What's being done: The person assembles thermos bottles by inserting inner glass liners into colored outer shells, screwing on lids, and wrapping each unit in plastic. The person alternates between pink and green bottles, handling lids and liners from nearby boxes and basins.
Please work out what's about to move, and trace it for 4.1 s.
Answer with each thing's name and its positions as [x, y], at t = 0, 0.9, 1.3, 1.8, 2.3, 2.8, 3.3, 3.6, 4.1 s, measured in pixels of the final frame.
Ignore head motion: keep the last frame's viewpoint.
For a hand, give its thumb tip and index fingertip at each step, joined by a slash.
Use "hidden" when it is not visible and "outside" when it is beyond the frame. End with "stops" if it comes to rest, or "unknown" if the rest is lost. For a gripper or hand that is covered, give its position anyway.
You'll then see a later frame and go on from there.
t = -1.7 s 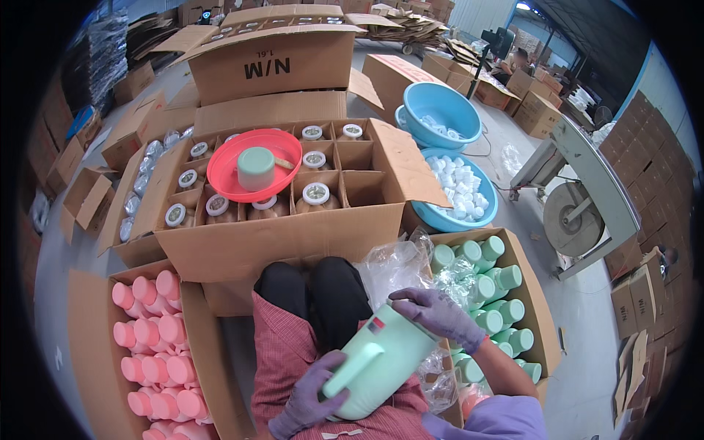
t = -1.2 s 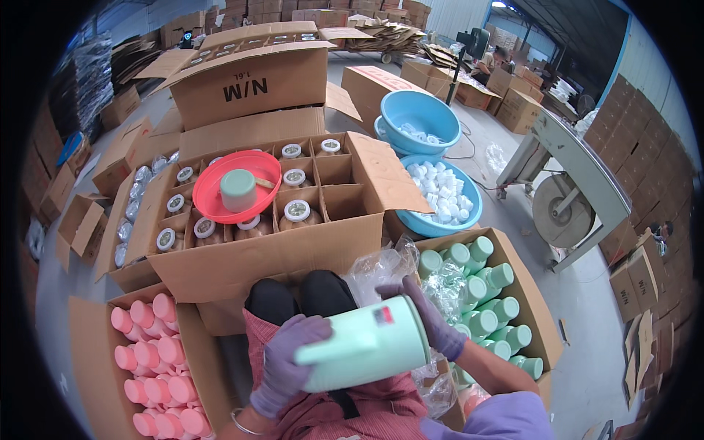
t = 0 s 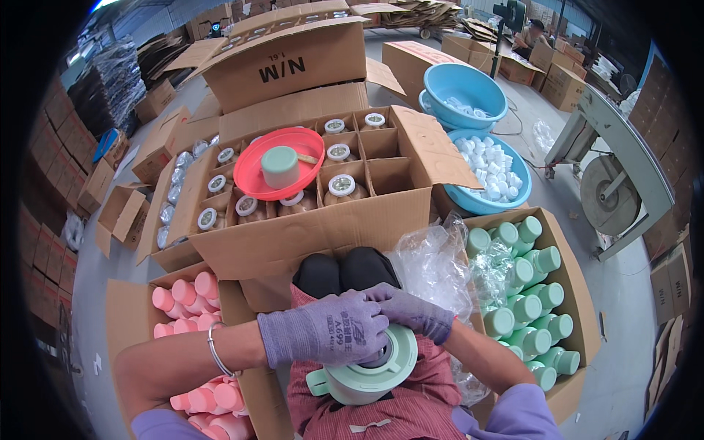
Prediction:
mint green thermos with handle: [363, 372] [362, 342] [365, 358] [281, 324] [280, 325] [282, 303] [252, 293] [233, 279] [266, 306]
mint green cup cap: [279, 166] [279, 166] [279, 166] [279, 166] [279, 166] [279, 166] [279, 166] [271, 162] [325, 234]
white thermos stopper: hidden hidden hidden hidden hidden [349, 269] [265, 244] [259, 230] hidden
left hand: [364, 345]/[366, 337] [335, 323]/[329, 286] [357, 371]/[330, 330] [281, 335]/[286, 320] [256, 342]/[267, 332] [260, 339]/[281, 326] [235, 333]/[250, 315] [218, 321]/[227, 301] [284, 318]/[272, 307]
right hand: [361, 317]/[340, 310] [380, 341]/[338, 291] [350, 351]/[326, 312] [487, 193]/[487, 193] [495, 189]/[503, 185] [335, 278]/[346, 245] [264, 256]/[252, 222] [263, 172]/[267, 134] [322, 215]/[300, 227]

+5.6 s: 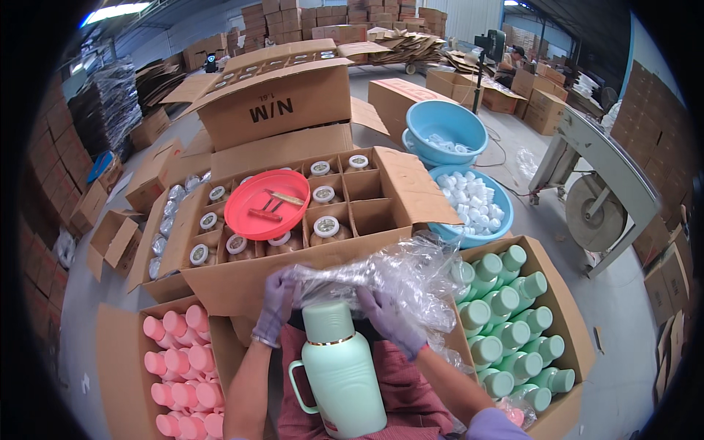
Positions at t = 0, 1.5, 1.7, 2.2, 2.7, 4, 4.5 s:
mint green thermos with handle: [342, 379] [348, 384] [346, 383] [319, 390] [297, 405] outside outside
mint green cup cap: [328, 319] [335, 328] [333, 326] [282, 341] [230, 378] outside outside
clear plastic bag: [336, 280] [342, 367] [342, 366] [306, 376] [277, 404] outside outside
loose clear plastic bag: [412, 275] [295, 250] [295, 250] [414, 257] [428, 279] hidden hidden
pink thermos with handle: hidden hidden hidden outside outside outside [269, 336]
pink cup cap: hidden hidden hidden outside outside outside [264, 413]
left hand: [294, 274]/[305, 270] outside outside [279, 406]/[284, 403] [274, 437]/[270, 413] outside [295, 429]/[255, 397]
right hand: [349, 310]/[354, 291] [452, 292]/[456, 263] [354, 302]/[328, 290] [414, 310]/[413, 285] [429, 325]/[424, 305] [381, 318]/[376, 295] [321, 303]/[310, 265]

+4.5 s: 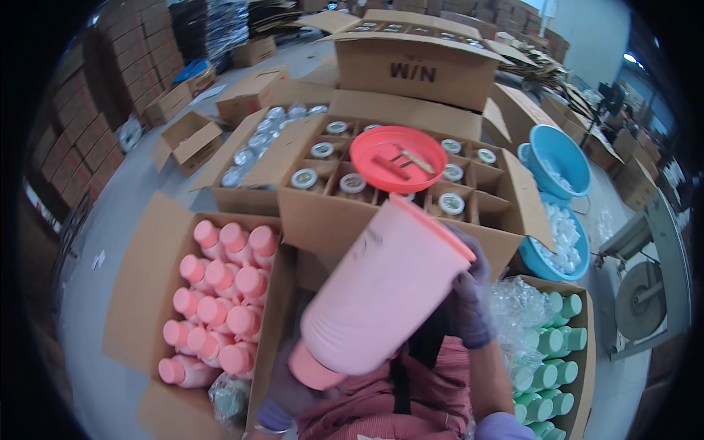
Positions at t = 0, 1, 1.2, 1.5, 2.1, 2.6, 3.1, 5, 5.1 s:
pink thermos with handle: [380, 291] [429, 334] [431, 332] [435, 324] [435, 334] stops
pink cup cap: [315, 366] [412, 163] stops
pink thermos base with black center: [433, 227] [423, 298] [421, 296] [423, 292] [425, 298] [437, 276] [416, 229] [394, 262] [419, 288]
left hand: [336, 392]/[307, 345] [390, 299]/[398, 287] [398, 282]/[410, 278] [405, 271]/[419, 258] [322, 281]/[359, 274] [436, 296]/[443, 240] [416, 218]/[418, 225] [380, 270]/[383, 260] [414, 301]/[419, 279]
right hand: [450, 277]/[445, 236] [460, 299]/[455, 287] [444, 311]/[433, 299] [430, 311]/[439, 303] [481, 291]/[482, 277] [488, 224]/[446, 259] [442, 251]/[457, 210] [446, 272]/[440, 267] [465, 272]/[455, 264]

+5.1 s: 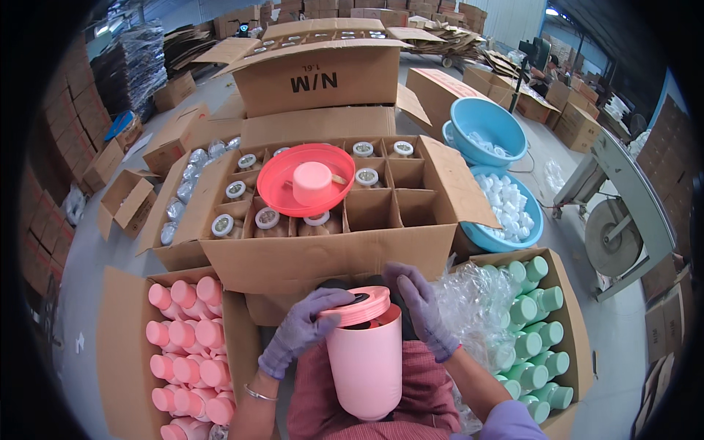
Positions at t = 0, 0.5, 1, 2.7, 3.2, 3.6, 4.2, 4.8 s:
pink thermos with handle: [366, 365] [364, 360] [363, 373] [420, 384] [424, 355] [422, 358] [399, 385] [378, 386]
pink thermos base with black center: [355, 305] [359, 313] [358, 336] [453, 352] [465, 335] [465, 337] [404, 348] [369, 373]
left hand: [342, 326]/[348, 300] [353, 326]/[352, 307] [322, 303]/[357, 299] [348, 355]/[362, 342] [388, 359]/[400, 350] [385, 357]/[395, 347] [368, 360]/[368, 348] [350, 415]/[341, 373]
right hand: [394, 280]/[384, 272] [382, 290]/[362, 296] [391, 359]/[374, 347] [449, 349]/[449, 306] [452, 315]/[439, 304] [441, 333]/[441, 309] [419, 355]/[417, 344] [377, 415]/[350, 393]

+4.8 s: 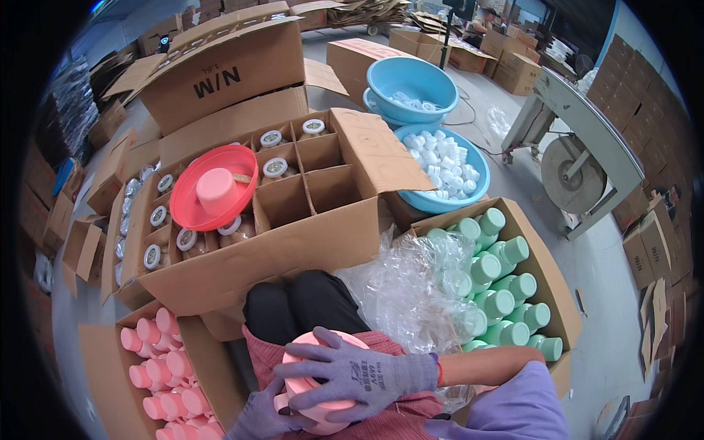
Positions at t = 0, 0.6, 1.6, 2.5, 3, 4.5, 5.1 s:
pink thermos with handle: [322, 394] [284, 339] [259, 350] [201, 328] [191, 315] [316, 387] [316, 387]
pink cup cap: [217, 190] [217, 190] [217, 190] [217, 190] [199, 231] [295, 320] [295, 320]
pink thermos base with black center: [324, 374] [285, 335] hidden hidden hidden hidden hidden
white thermos stopper: hidden hidden [437, 195] [244, 293] [227, 269] hidden hidden
clear plastic bag: hidden hidden hidden hidden hidden [433, 143] [300, 195]
left hand: [315, 422]/[295, 380] [276, 407]/[276, 397] [228, 353]/[247, 343] [205, 368]/[210, 362] [189, 360]/[191, 346] [327, 278]/[313, 236] [239, 191]/[239, 168]
right hand: [327, 425]/[291, 407] [446, 179]/[456, 162] [440, 183]/[435, 175] [238, 302]/[231, 275] [199, 250]/[187, 191] [468, 148]/[468, 123] [480, 219]/[479, 209]

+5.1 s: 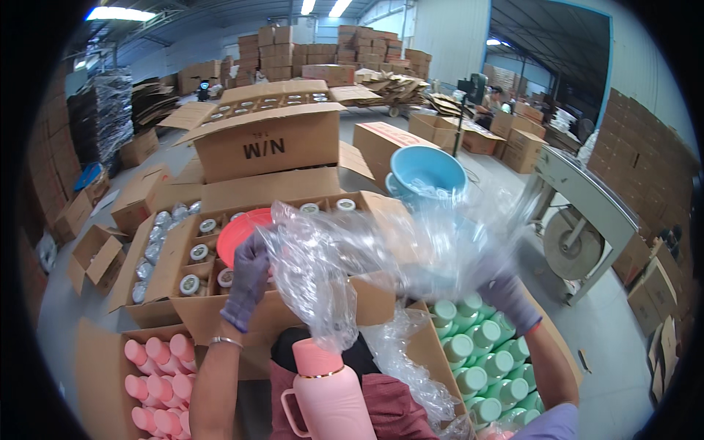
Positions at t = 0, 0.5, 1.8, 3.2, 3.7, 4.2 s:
pink thermos with handle: [333, 407] [333, 407] [333, 407] [310, 424] [444, 355] [522, 405]
pink cup cap: [318, 356] [318, 356] [318, 356] [255, 366] [373, 297] [520, 387]
clear plastic bag: [330, 258] [286, 267] [287, 286] [250, 406] [393, 358] [520, 404]
mint green thermos with handle: hidden hidden hidden [503, 418] [510, 412] [625, 377]
mint green cup cap: hidden hidden hidden [514, 419] [517, 413] [618, 413]
left hand: [279, 248]/[281, 229] [248, 250]/[246, 228] [244, 302]/[245, 292] [202, 411]/[198, 395] [343, 367]/[352, 350] [499, 413]/[499, 407]
right hand: [471, 282]/[470, 274] [316, 305]/[322, 286] [336, 312]/[331, 297] [505, 424]/[526, 409] [531, 400]/[517, 403] [617, 416]/[636, 404]

